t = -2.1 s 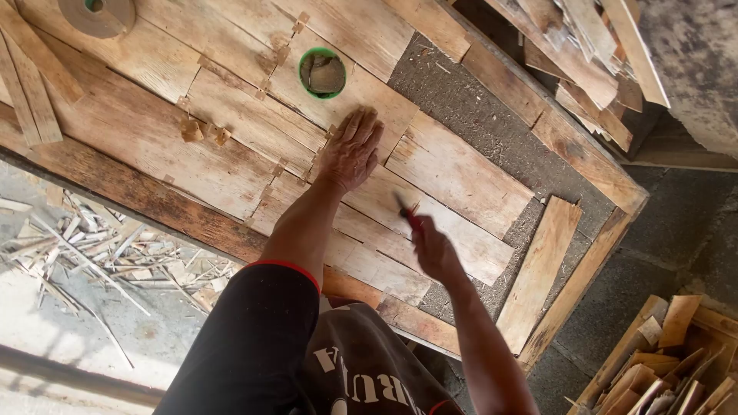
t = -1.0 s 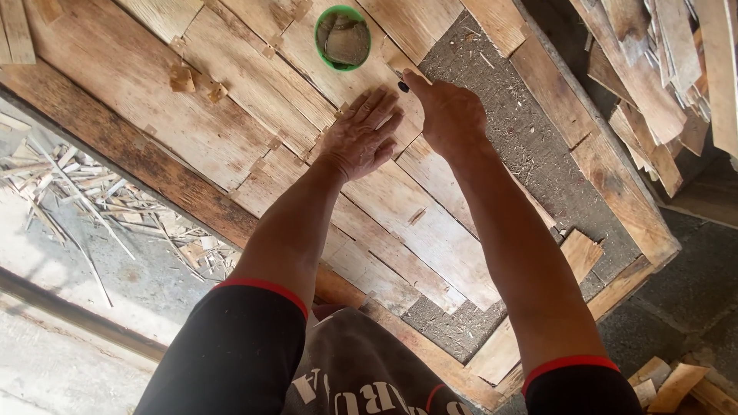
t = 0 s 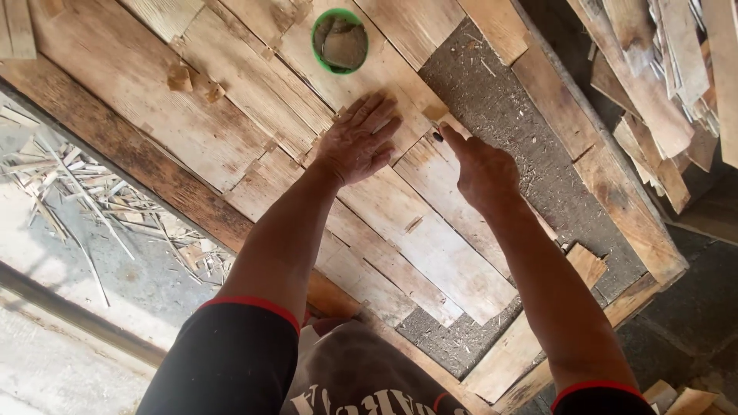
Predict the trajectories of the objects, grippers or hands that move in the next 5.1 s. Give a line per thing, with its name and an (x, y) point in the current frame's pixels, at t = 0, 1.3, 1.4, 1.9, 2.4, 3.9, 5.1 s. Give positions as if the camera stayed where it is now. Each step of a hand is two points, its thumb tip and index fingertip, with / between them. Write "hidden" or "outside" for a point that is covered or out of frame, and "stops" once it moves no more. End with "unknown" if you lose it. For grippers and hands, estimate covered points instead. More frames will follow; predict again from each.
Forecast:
red utility knife: (450, 142) (445, 146) (448, 148) (462, 172) (371, 262) (364, 265) (364, 265)
left hand: (393, 150)/(397, 117) (389, 146)/(393, 114) (389, 146)/(393, 114) (386, 145)/(390, 113) (388, 143)/(395, 110) (401, 147)/(420, 112) (391, 156)/(418, 114)
right hand: (464, 158)/(443, 126) (464, 167)/(447, 131) (463, 167)/(449, 131) (466, 189)/(471, 161) (379, 272)/(386, 253) (419, 217)/(454, 206) (418, 217)/(450, 203)

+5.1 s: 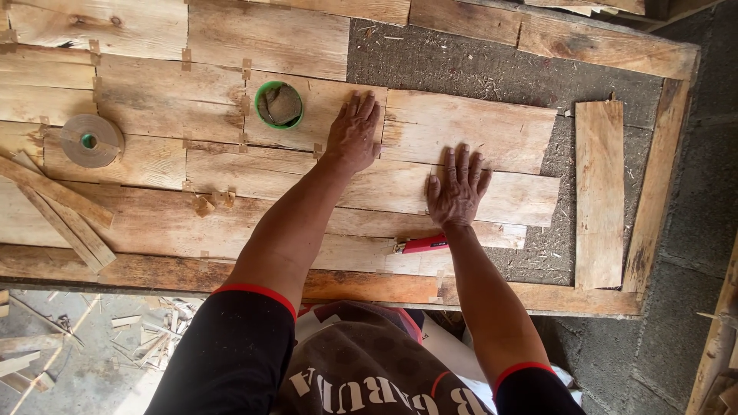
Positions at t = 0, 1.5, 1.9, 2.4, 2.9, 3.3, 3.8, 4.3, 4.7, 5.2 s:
red utility knife: (422, 244) (422, 244) (407, 244) (445, 207) (354, 88) (335, 80) (338, 79) (363, 82) (366, 84) (395, 90)
left hand: (381, 146)/(376, 101) (397, 141)/(388, 100) (393, 142)/(383, 100) (392, 142)/(380, 104) (390, 145)/(378, 106) stops
right hand: (433, 174)/(451, 146) (430, 173)/(455, 144) (409, 257)/(415, 233) (449, 211)/(444, 212) (371, 89)/(346, 77) (357, 82)/(328, 73) (365, 84)/(333, 73) (388, 81)/(357, 75) (389, 84)/(361, 77) (425, 91)/(389, 85)

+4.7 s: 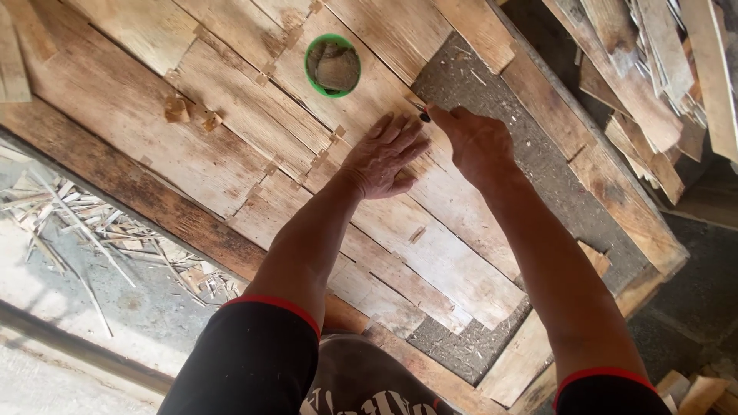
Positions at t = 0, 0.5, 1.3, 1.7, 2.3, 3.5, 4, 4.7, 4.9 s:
red utility knife: (436, 116) (456, 138) (465, 228) (397, 299) stops
left hand: (414, 180)/(427, 137) (413, 181)/(426, 138) (416, 182)/(429, 139) (417, 181)/(428, 137) (410, 166)/(425, 136) (415, 166)/(436, 127) (415, 163)/(437, 126) (421, 152)/(433, 128) (421, 154)/(434, 128)
right hand: (457, 131)/(435, 106) (481, 156)/(453, 129) (469, 227)/(462, 229) (407, 302)/(407, 294) (429, 214)/(460, 195) (412, 163)/(431, 140) (415, 166)/(431, 142) (433, 176)/(460, 148) (435, 180)/(463, 151)

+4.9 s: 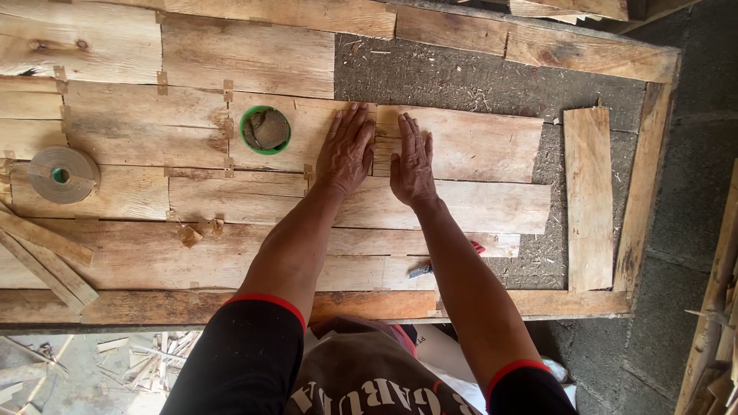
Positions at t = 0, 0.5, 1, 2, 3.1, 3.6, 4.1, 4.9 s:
small piece of brown paper tape: (189, 235) (189, 235) (189, 235) (181, 233) (181, 245) (211, 239) (233, 239) (237, 228)
left hand: (374, 143)/(371, 116) (371, 144)/(373, 112) (335, 227)/(322, 205) (181, 245)/(181, 244) (177, 244)/(178, 247) (195, 248)/(192, 247) (212, 243)/(215, 229) (211, 225)/(224, 225)
right hand: (399, 155)/(403, 117) (405, 279)/(423, 251) (427, 301)/(433, 277) (386, 300)/(384, 286) (262, 277)/(250, 261) (205, 254)/(209, 241) (223, 244)/(229, 246) (233, 229)/(237, 231)

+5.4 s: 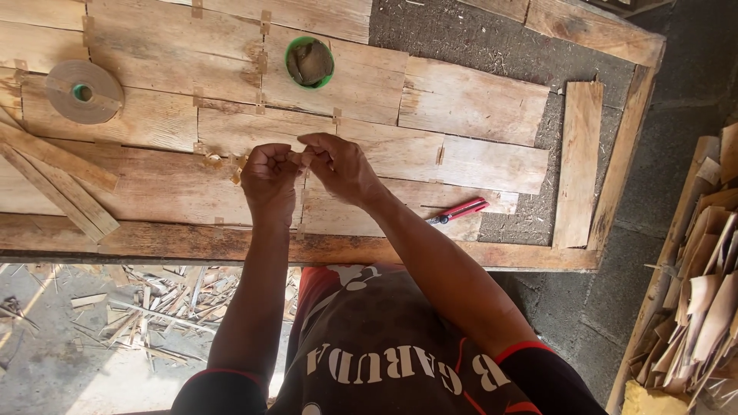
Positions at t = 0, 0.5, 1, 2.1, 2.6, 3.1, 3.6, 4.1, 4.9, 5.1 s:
small piece of brown paper tape: (297, 150) (312, 131) (312, 72) (317, 73) (301, 77) (300, 79) (303, 76) (300, 73) (367, 140) (393, 142)
left hand: (300, 156)/(290, 147) (307, 127)/(303, 131) (305, 62)/(299, 53) (306, 58)/(272, 55) (297, 81)/(289, 68) (298, 81)/(291, 72) (292, 77)/(279, 65) (289, 80)/(273, 63) (363, 144)/(346, 126) (394, 149)/(372, 126)
right hand: (310, 155)/(305, 143) (320, 132)/(320, 135) (322, 70)/(322, 71) (328, 74)/(335, 60) (312, 74)/(313, 52) (312, 75)/(312, 52) (304, 76)/(321, 62) (306, 60)/(317, 65) (372, 142)/(370, 145) (399, 144)/(396, 146)

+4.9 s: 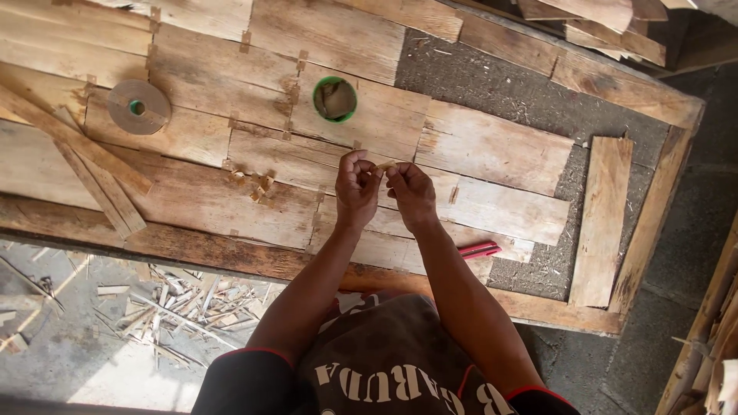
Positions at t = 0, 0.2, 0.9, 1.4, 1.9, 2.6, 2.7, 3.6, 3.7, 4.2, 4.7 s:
small piece of brown paper tape: (385, 167) (410, 171) (441, 149) (427, 131) (425, 129) (423, 129) (421, 128) (419, 129) (420, 129) (422, 125) (423, 132)
left hand: (381, 170)/(367, 152) (410, 178)/(391, 155) (411, 156)/(415, 131) (420, 154)/(418, 129) (414, 151)/(418, 126) (414, 153)/(424, 127) (414, 154)/(423, 127) (418, 154)/(422, 123) stops
right hand: (390, 169)/(388, 172) (416, 174)/(414, 175) (444, 148)/(444, 150) (429, 135)/(432, 134) (425, 131)/(429, 131) (424, 129)/(435, 127) (422, 127)/(435, 126) (416, 129)/(437, 128) (418, 127)/(437, 128) (417, 126)/(438, 127) (418, 133)/(442, 127)

